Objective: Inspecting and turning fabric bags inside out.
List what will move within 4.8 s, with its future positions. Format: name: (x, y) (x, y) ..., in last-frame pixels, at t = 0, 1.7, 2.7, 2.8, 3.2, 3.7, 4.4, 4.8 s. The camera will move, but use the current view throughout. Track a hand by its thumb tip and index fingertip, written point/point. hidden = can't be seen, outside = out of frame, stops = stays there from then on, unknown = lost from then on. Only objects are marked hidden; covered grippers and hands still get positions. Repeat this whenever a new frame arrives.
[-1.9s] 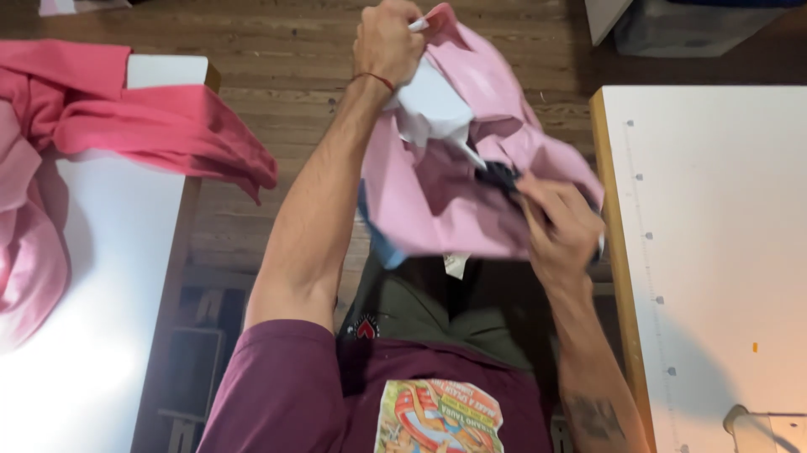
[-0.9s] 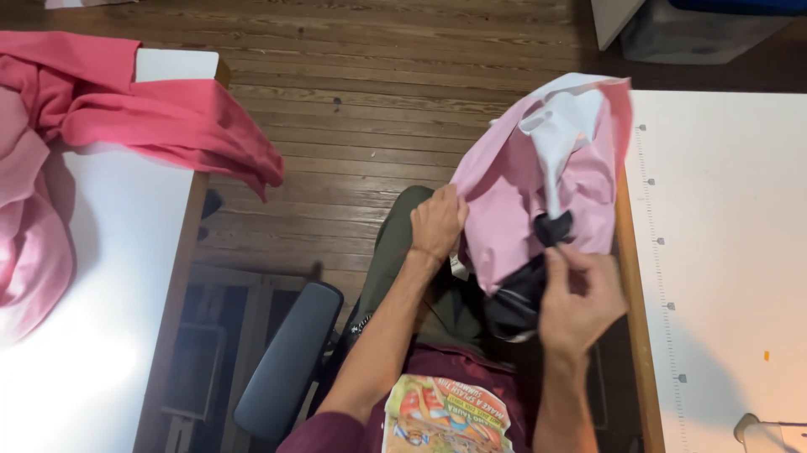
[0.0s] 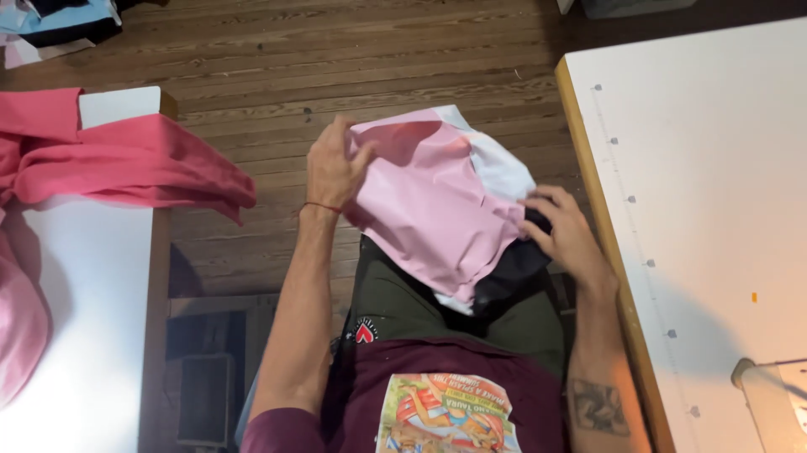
pink, white and black fabric bag: (448, 208) (472, 166) (454, 173) (453, 177) (462, 190) (463, 188) (484, 192) (484, 198)
left hand: (374, 137)/(354, 122) (489, 53)/(470, 49) (445, 278)/(463, 264) (450, 279)/(470, 259) (458, 280)/(473, 272) (422, 279)/(427, 265) (453, 304)/(442, 289) (439, 299)/(428, 274)
right hand: (527, 217)/(525, 202) (557, 247)/(569, 247) (520, 270)/(517, 242) (522, 284)/(513, 263) (525, 306)/(523, 290) (573, 275)/(575, 267) (544, 326)/(517, 301) (518, 307)/(500, 291)

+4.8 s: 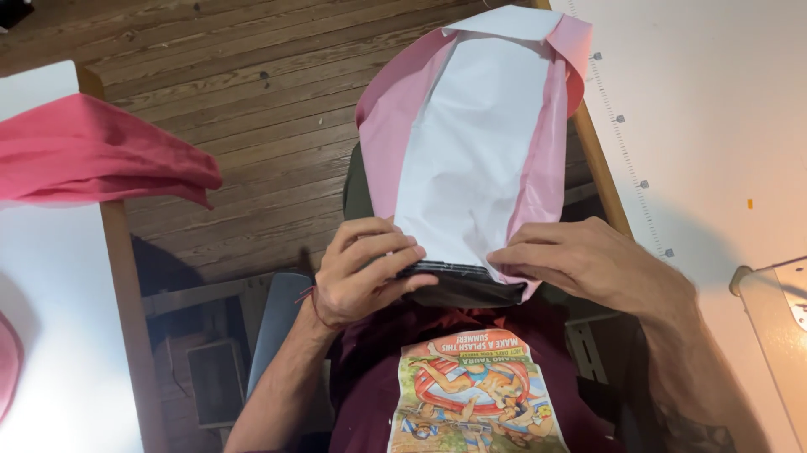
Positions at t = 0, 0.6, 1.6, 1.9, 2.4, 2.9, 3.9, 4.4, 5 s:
pink, white and black fabric bag: (469, 157) (453, 144) (404, 161) (394, 158) (382, 145) (375, 159) (398, 197) (441, 130) (459, 202)
left hand: (431, 273)/(416, 249) (393, 239)/(377, 223) (344, 184)/(329, 147) (416, 214)/(404, 199) (429, 189)/(414, 167) (454, 139)/(433, 142) (475, 186)/(488, 175) (336, 43)/(320, 25) (346, 72)/(364, 57)
right hand: (516, 272)/(495, 256) (542, 189)/(539, 186) (480, 204)/(482, 185) (471, 206)/(478, 200) (500, 165)/(498, 181) (471, 176)/(484, 162) (510, 205)/(516, 198) (495, 197)/(525, 147) (484, 181)/(494, 168)

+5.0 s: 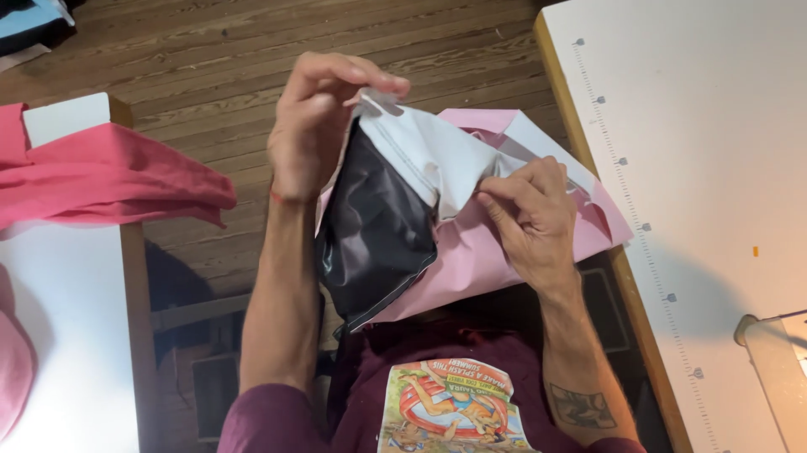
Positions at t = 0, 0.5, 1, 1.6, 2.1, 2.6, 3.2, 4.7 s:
pink, white and black fabric bag: (448, 220) (465, 246) (469, 250) (474, 258) (474, 278) (470, 283) (468, 294) (455, 223)
left hand: (340, 102)/(357, 89) (393, 121)/(404, 126) (400, 152)/(412, 148) (449, 199)/(434, 183) (481, 298)/(472, 264) (480, 261)/(471, 247) (485, 335)/(457, 189) outside
right hand: (476, 200)/(485, 188) (503, 238)/(524, 232) (462, 266)/(475, 262) (478, 305)/(510, 289) (496, 317)/(531, 300) (490, 279)/(497, 287) (540, 243)/(521, 217) (510, 272)/(519, 253)

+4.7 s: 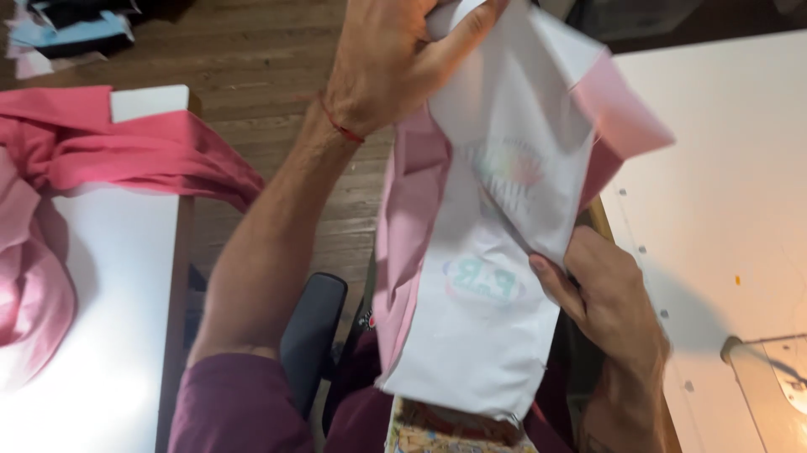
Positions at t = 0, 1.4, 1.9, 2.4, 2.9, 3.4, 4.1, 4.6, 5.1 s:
pink, white and black fabric bag: (492, 208) (576, 229) (571, 231) (467, 228) (486, 225) (485, 130) (511, 198) (505, 156) (535, 134)
left hand: (482, 22)/(465, 22) (407, 413)/(405, 424) (416, 404)/(403, 415) (560, 398)/(539, 349) (381, 64)/(381, 60) outside (404, 202)/(366, 212) (348, 96)/(332, 124) (338, 58)/(341, 61)

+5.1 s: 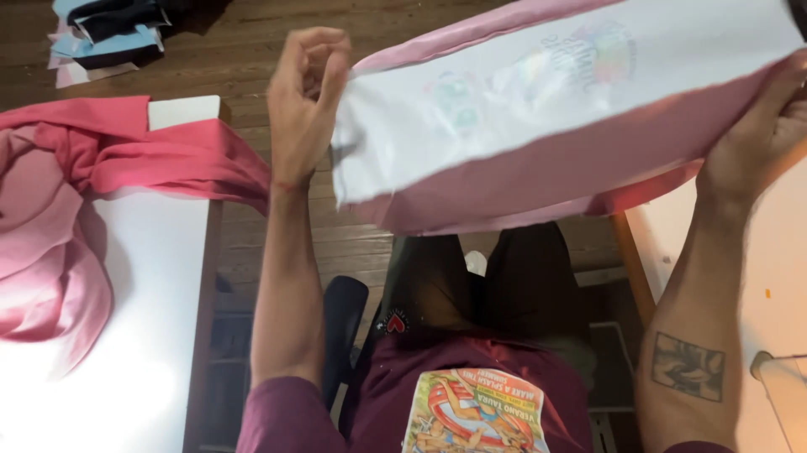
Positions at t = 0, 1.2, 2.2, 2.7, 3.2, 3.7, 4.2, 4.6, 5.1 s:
pink, white and black fabric bag: (549, 126) (544, 132) (502, 174) (531, 191) (553, 193) (528, 219) (477, 215) (491, 208) (476, 258)
left hand: (346, 51)/(349, 55) (440, 126)/(402, 94) (564, 259)/(569, 241) (575, 314)/(595, 314) (564, 309)/(570, 299) (436, 318)/(441, 307) (356, 253)/(356, 240) (319, 163)/(339, 176) (311, 135)/(323, 145)
right hand: (803, 70)/(743, 100) (725, 129)/(698, 121) (632, 258)/(652, 269) (613, 348)/(646, 361) (550, 339)/(583, 345) (641, 355)/(662, 343) (527, 315)/(539, 289) (590, 191)/(601, 189) (550, 329)/(561, 318)

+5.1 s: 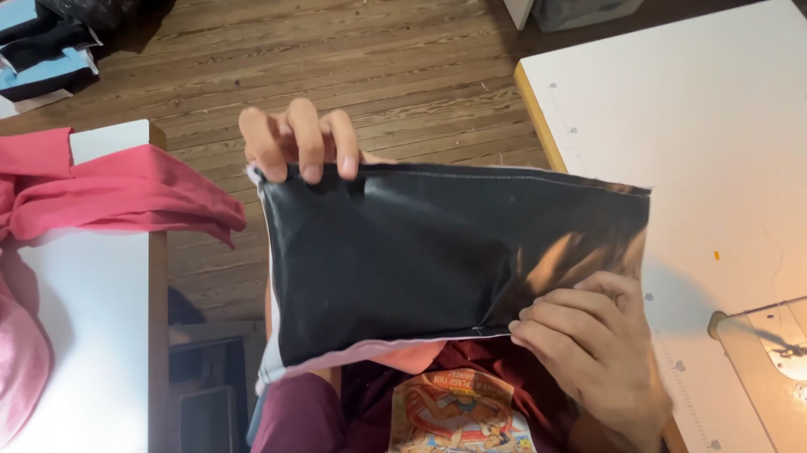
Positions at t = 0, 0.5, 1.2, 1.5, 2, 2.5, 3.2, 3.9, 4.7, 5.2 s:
pink, white and black fabric bag: (448, 264) (449, 290) (446, 161) (449, 233) (444, 245) (428, 165) (425, 192) (426, 161) (422, 184) (402, 209)
left hand: (264, 163)/(277, 172) (308, 212)/(317, 222) outside/(301, 11) (384, 136)/(379, 124) (382, 142)/(387, 130) (345, 89)/(340, 81) (295, 215)/(291, 206) (300, 188)/(290, 182) (308, 181)/(275, 168) (273, 202)/(271, 192)
right hand: (522, 331)/(531, 319) (556, 240)/(547, 200) (499, 190)/(503, 186) (466, 331)/(467, 314) (492, 187)/(500, 152) (504, 54)/(497, 49) (475, 247)/(451, 232) (474, 217)/(463, 199) (476, 237)/(447, 215) (452, 258)/(427, 239)

